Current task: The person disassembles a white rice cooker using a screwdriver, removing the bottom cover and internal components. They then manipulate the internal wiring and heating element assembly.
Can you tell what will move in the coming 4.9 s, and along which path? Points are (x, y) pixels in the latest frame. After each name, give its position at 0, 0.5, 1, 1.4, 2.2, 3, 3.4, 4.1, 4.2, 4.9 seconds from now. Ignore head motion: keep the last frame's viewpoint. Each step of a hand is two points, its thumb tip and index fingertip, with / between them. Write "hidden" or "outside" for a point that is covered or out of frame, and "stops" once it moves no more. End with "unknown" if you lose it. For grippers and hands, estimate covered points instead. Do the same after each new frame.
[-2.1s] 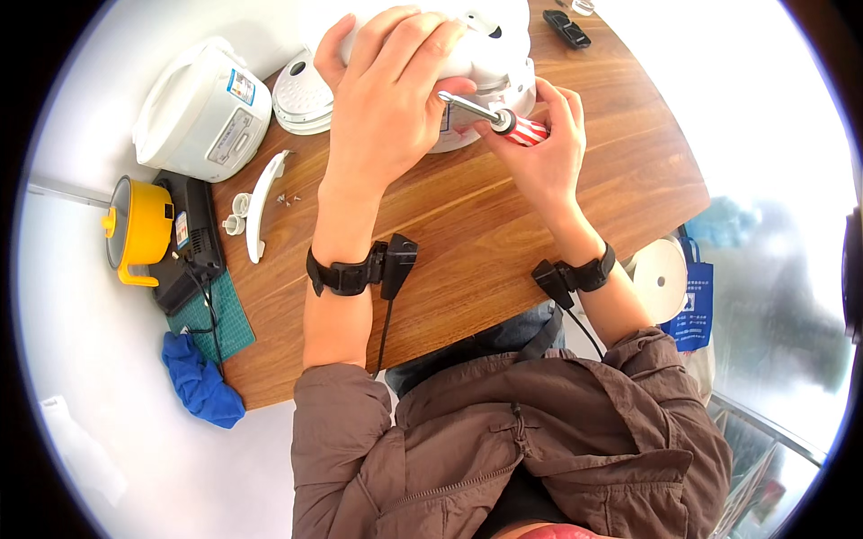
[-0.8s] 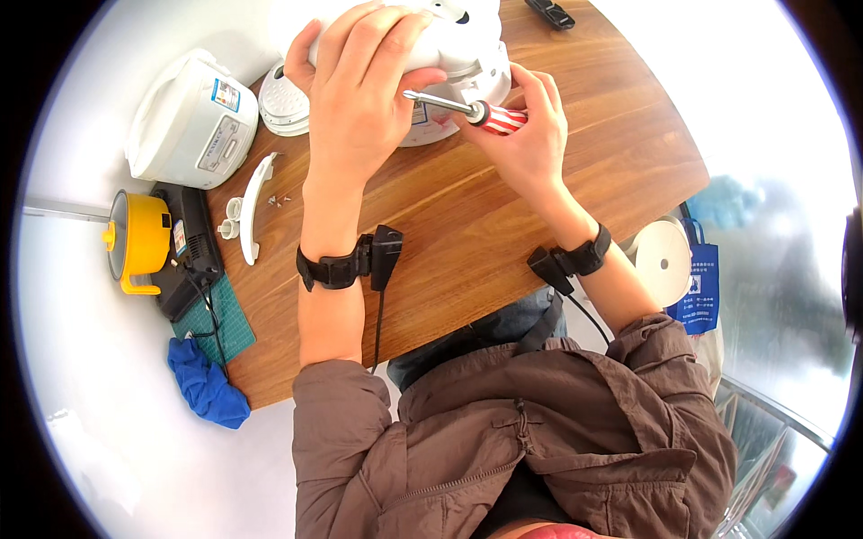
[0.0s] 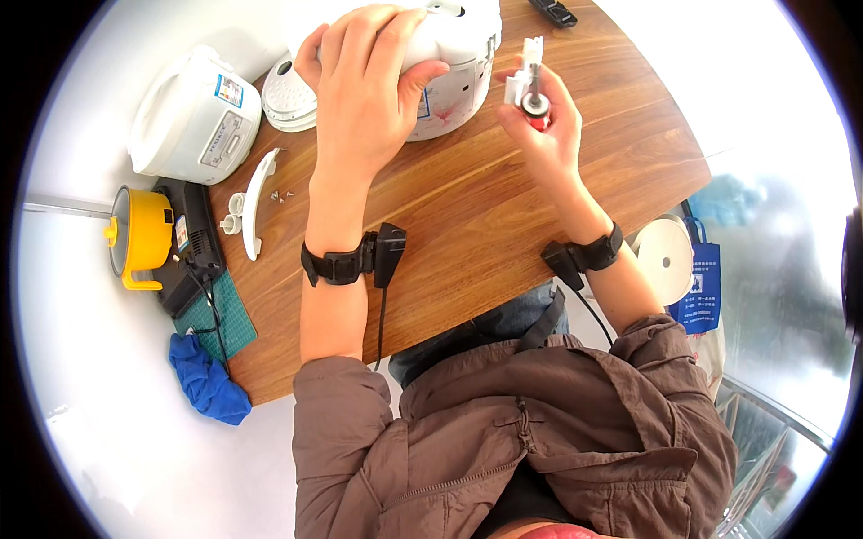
red and white handled screwdriver: (535, 102) (565, 144) (518, 182) (498, 154) (489, 158) (542, 94) (519, 94) (514, 95) (513, 96) (530, 82)
small white plastic hinge cover: (523, 78) (521, 117) (374, 191) (296, 219) (301, 193) hidden hidden hidden hidden hidden
white rice cooker lid: (418, 19) (418, 19) (418, 19) (418, 19) (418, 19) (418, 19) (405, 18) (402, 19) (401, 19) (406, 32)
white rice cooker body: (431, 81) (413, 75) (413, 75) (413, 75) (413, 75) (413, 75) (419, 79) (415, 80) (415, 80) (422, 89)
left hand: (458, 60)/(424, 12) (479, 94)/(453, 58) (362, 204)/(351, 185) (312, 246)/(307, 231) (298, 226)/(303, 210) (387, 112)/(378, 59) (439, 65)/(446, 12) (433, 68)/(440, 16) (434, 67)/(443, 16) (446, 75)/(411, 23)
right hand: (491, 110)/(518, 64) (543, 189)/(478, 97) (462, 203)/(459, 129) (461, 179)/(452, 142) (459, 179)/(449, 147) (503, 106)/(491, 106) (488, 111)/(481, 114) (482, 113)/(474, 113) (482, 114)/(474, 113) (488, 96)/(500, 66)

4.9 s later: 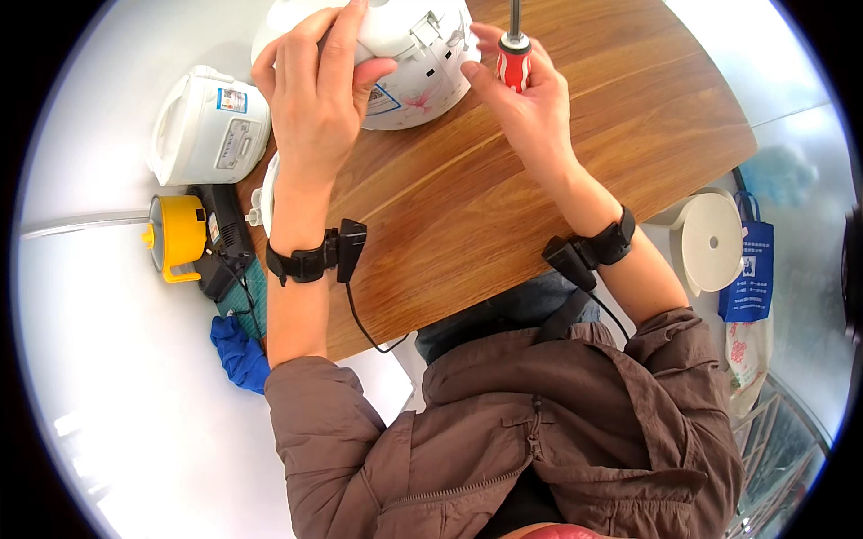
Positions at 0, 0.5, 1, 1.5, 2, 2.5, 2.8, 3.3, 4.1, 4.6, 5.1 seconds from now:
red and white handled screwdriver: (514, 44) (471, 18) (478, 19) (508, 24) (531, 21) (533, 25) outside (718, 10) (725, 66) (732, 31) outside
white rice cooker lid: (359, 20) (354, 18) (355, 16) (171, 102) (179, 217) (219, 202) (292, 83) (532, 2) (648, 38) (630, 23) (630, 23)
white rice cooker body: (391, 73) (389, 73) (396, 72) (375, 47) (394, 34) (396, 38) (423, 23) (423, 23) (361, 53) (350, 70) (351, 67)
left hand: (401, 56)/(350, 13) (396, 52)/(362, 7) (356, 28)/outside (96, 219)/(118, 167) (134, 296)/(140, 269) (168, 272)/(183, 242) (139, 169)/(183, 118) (215, 36)/outside (397, 86)/(371, 68) (376, 117)/(342, 107) (388, 119)/(373, 95)
right hand: (465, 67)/(478, 31) (428, 52)/outside (423, 49)/outside (443, 52)/outside (470, 45)/(492, 4) (471, 48)/(489, 9) (514, 3)/outside (661, 14)/(652, 0) (706, 70)/(706, 83) (701, 33)/(718, 31) outside

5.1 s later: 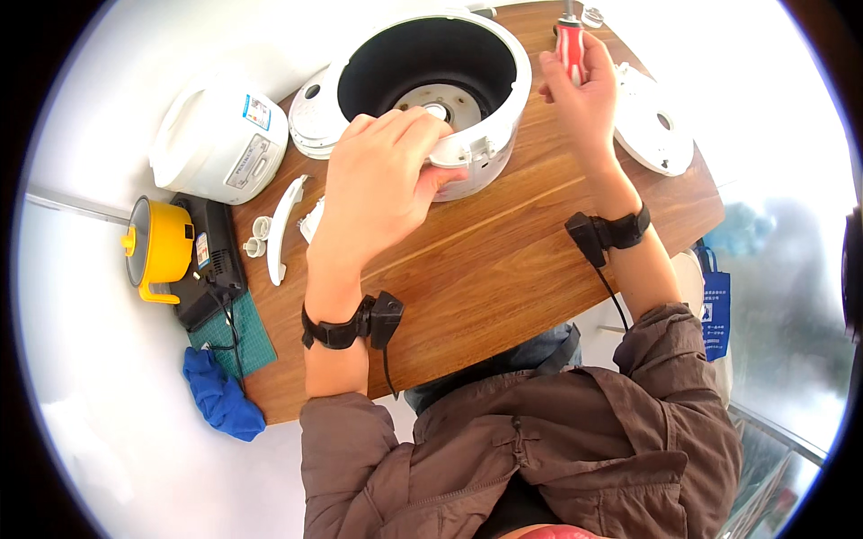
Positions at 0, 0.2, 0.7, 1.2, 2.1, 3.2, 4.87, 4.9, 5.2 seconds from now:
red and white handled screwdriver: (569, 24) (566, 27) (549, 20) (546, 28) (546, 16) outside (492, 11) (489, 12) hidden
white rice cooker body: (431, 105) (437, 104) (437, 97) (449, 89) (459, 103) (456, 90) (442, 117) (441, 118) (435, 116)
round white vented bottom cover: hidden hidden hidden hidden hidden (539, 175) (445, 124) (443, 124) (439, 118)
left hand: (448, 166)/(443, 139) (437, 171)/(431, 142) (457, 186)/(430, 153) (459, 199)/(465, 146) (469, 194)/(427, 154) (284, 99)/(336, 85) (335, 123)/(367, 111) (336, 123)/(367, 110) (341, 125)/(363, 104)
right hand: (546, 51)/(558, 34) (541, 40)/(555, 14) outside (523, 0)/(523, 4) (518, 5)/(518, 15) outside (479, 13)/(473, 25) stops

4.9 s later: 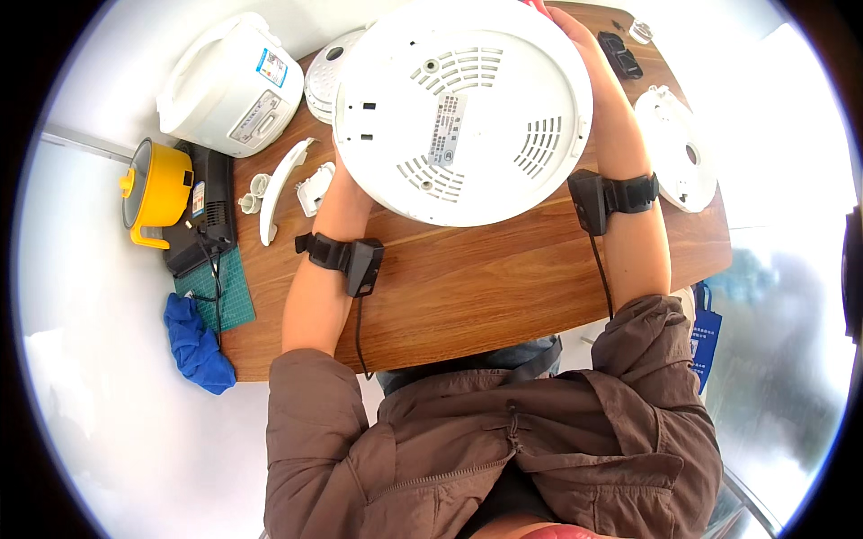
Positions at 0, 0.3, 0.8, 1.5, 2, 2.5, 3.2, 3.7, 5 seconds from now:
white rice cooker body: (462, 105) (458, 102) (463, 86) (461, 93) (465, 92) (449, 100) (457, 98) (456, 103) (455, 109)
round white vented bottom cover: (464, 112) (460, 104) (466, 86) (496, 72) (502, 65) (498, 67) (522, 68) (523, 79) (526, 85)
left hand: (354, 92)/(389, 84) (360, 94)/(385, 76) (380, 100)/(393, 86) (364, 94)/(393, 92) (371, 89)/(395, 86) (369, 90)/(399, 94) (376, 88)/(406, 105) (373, 87)/(403, 107) (366, 87)/(398, 106)
right hand: (524, 5)/(514, 17) (527, 10)/(508, 19) (527, 32)/(522, 26) (541, 96)/(544, 80) (551, 109)/(552, 92) outside outside outside outside

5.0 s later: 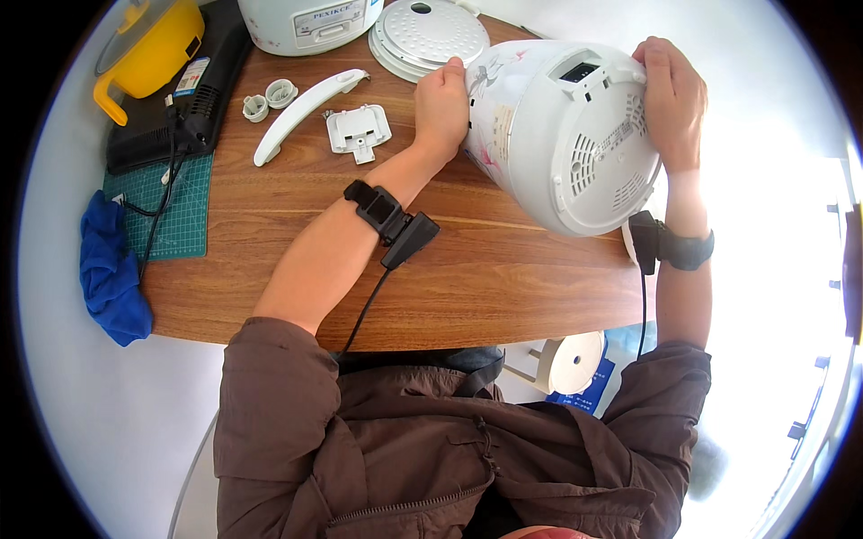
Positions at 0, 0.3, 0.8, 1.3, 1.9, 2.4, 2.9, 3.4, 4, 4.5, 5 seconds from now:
white rice cooker body: (537, 128) (537, 131) (543, 135) (555, 128) (568, 129) (543, 127) (527, 120) (518, 122) (491, 124) (476, 126) (470, 133)
round white vented bottom cover: (607, 144) (605, 149) (603, 165) (577, 206) (548, 213) (550, 219) (549, 245) (548, 270) (551, 287) (572, 271) (575, 258)
left hand: (451, 60)/(464, 92) (455, 58)/(465, 91) (462, 58)/(468, 90) (488, 37)/(498, 76) (569, 14)/(538, 18) (588, 44)/(553, 39) (584, 23)/(534, 20) (575, 18)/(528, 13) outside/(501, 8) outside/(492, 12) outside/(488, 20)
right hand: (656, 46)/(641, 61) (650, 46)/(647, 76) (659, 62)/(662, 91) (675, 135)/(663, 151) (637, 181)/(638, 182) (627, 160)/(628, 180) (603, 211)/(616, 228) (570, 280)/(586, 306) (539, 343)/(564, 345) (565, 320)/(574, 325) (563, 300)/(572, 310)

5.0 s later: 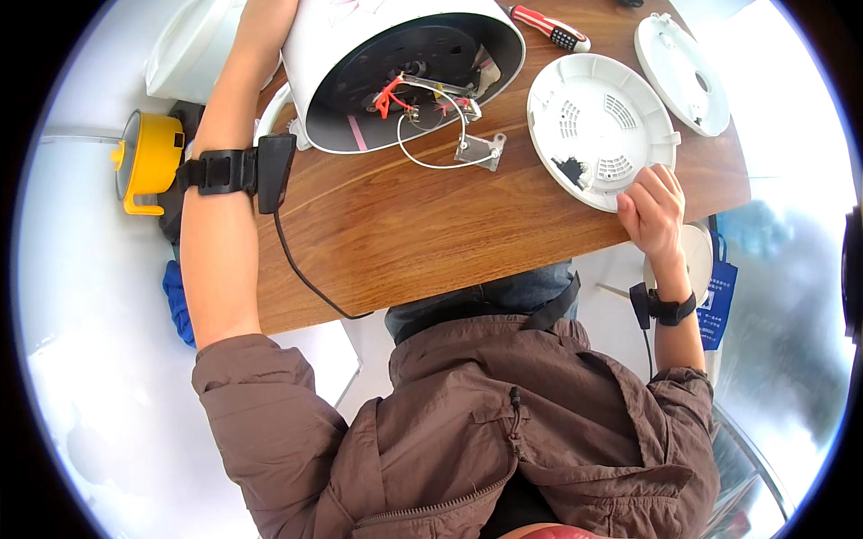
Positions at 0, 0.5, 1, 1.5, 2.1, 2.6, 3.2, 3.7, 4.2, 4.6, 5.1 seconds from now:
white rice cooker body: (402, 61) (403, 64) (402, 59) (398, 60) (410, 55) (393, 17) (386, 19) (390, 22) (390, 16) (398, 12) (402, 9)
left hand: outside outside outside (306, 149)/(249, 18) (306, 59)/(308, 7) (285, 27)/(276, 0) (289, 29)/outside (297, 45)/outside (301, 40)/outside (303, 24)/outside (303, 3)/outside
right hand: (615, 191)/(634, 202) (620, 189)/(631, 196) (602, 202)/(627, 185) (595, 208)/(618, 183) (596, 203)/(618, 189) (598, 200)/(620, 184) stops

